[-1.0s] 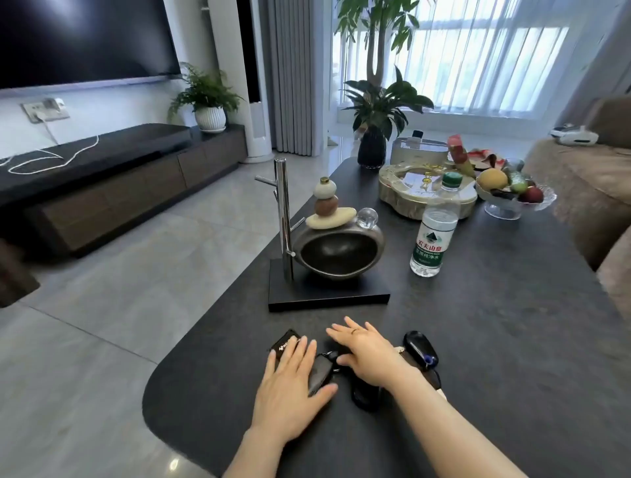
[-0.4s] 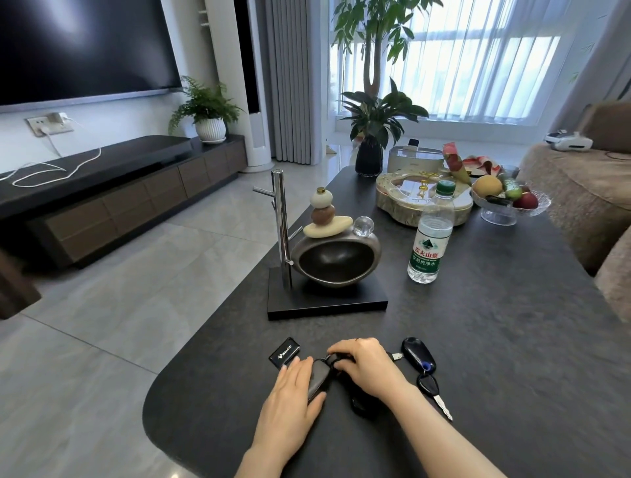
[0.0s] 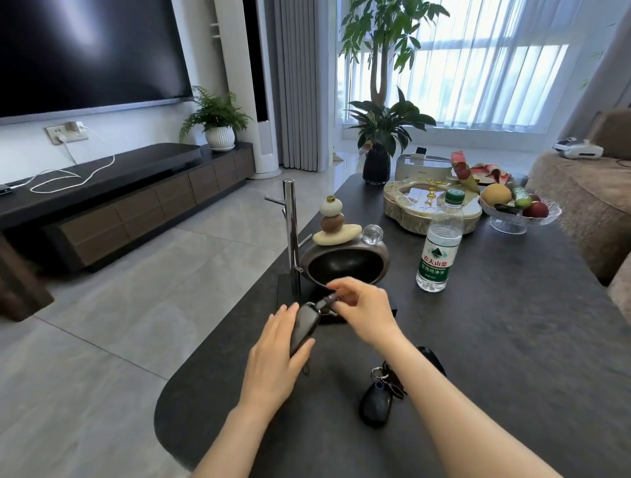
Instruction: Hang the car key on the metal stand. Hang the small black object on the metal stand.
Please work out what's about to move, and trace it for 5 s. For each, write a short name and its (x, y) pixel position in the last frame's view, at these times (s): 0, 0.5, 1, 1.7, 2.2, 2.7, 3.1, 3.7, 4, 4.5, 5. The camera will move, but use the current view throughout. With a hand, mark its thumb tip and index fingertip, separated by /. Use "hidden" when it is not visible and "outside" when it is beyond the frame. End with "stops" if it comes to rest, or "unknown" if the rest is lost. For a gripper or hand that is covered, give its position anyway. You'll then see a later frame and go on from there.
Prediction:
gray car key fob with clasp: (306, 323) (260, 281) (256, 259) (274, 259) (283, 253) stops
small black rectangular tag: (292, 359) (292, 359) (292, 359) (292, 359) (292, 359) (296, 355) (297, 355) (296, 310) (292, 304) (290, 309) (297, 309)
left hand: (310, 335)/(293, 295) (257, 280)/(270, 273) (241, 254)/(267, 246) (266, 255)/(279, 255) (266, 284)/(280, 287) (296, 355)/(286, 336) (299, 359)/(294, 329) (289, 304)/(299, 298) (286, 298)/(296, 290) (282, 305)/(292, 298) (294, 312)/(292, 311)
right hand: (333, 305)/(323, 289) (304, 230)/(305, 226) (258, 182)/(258, 180) (275, 184)/(266, 187) (307, 281)/(303, 276) (300, 368)/(312, 360) (313, 352)/(311, 352) (308, 266)/(305, 267) (308, 261)/(303, 262) (303, 264)/(298, 266) (323, 274)/(318, 275)

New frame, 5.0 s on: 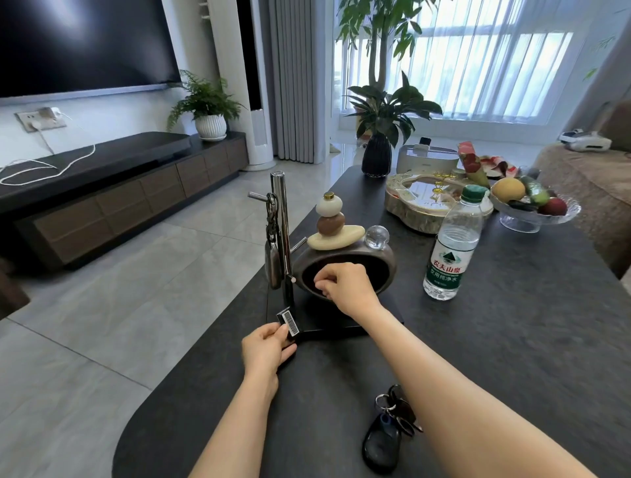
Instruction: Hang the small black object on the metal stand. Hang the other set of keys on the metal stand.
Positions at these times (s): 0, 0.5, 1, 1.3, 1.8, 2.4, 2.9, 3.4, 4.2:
bunch of keys with oval black fob: (387, 431) (387, 431) (393, 439) (384, 441) (381, 404) (315, 318) (296, 306) (290, 307) (296, 300)
left hand: (286, 327)/(284, 324) (301, 342)/(303, 333) (363, 402)/(374, 386) (355, 410)/(367, 367) (377, 405)/(377, 376) (318, 328)/(322, 316) (308, 322)/(303, 307) (299, 324)/(285, 309) (354, 377)/(345, 362)
right hand: (319, 284)/(314, 284) (345, 308)/(340, 308) (378, 402)/(382, 392) (375, 403)/(378, 401) (379, 361)/(373, 371) (315, 271)/(314, 281) (299, 271)/(298, 279) (292, 274)/(292, 283) (439, 359)/(429, 346)

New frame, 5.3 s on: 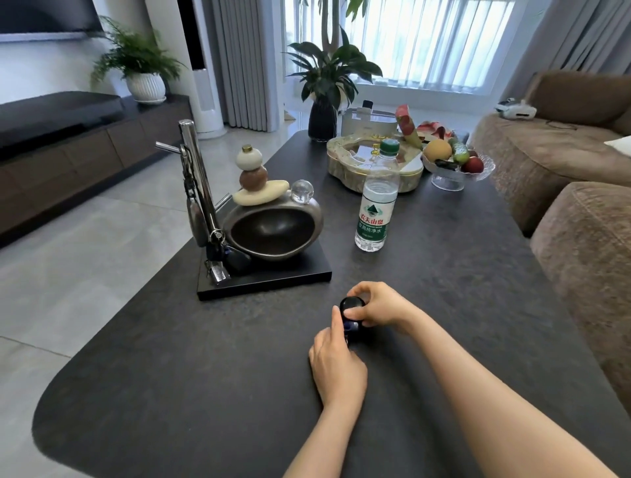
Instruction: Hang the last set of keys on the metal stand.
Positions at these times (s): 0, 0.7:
single key with black and blue fob: (352, 320) (280, 249)
left hand: (347, 346)/(329, 301) (260, 267)/(261, 258)
right hand: (343, 316)/(345, 302) (300, 244)/(298, 241)

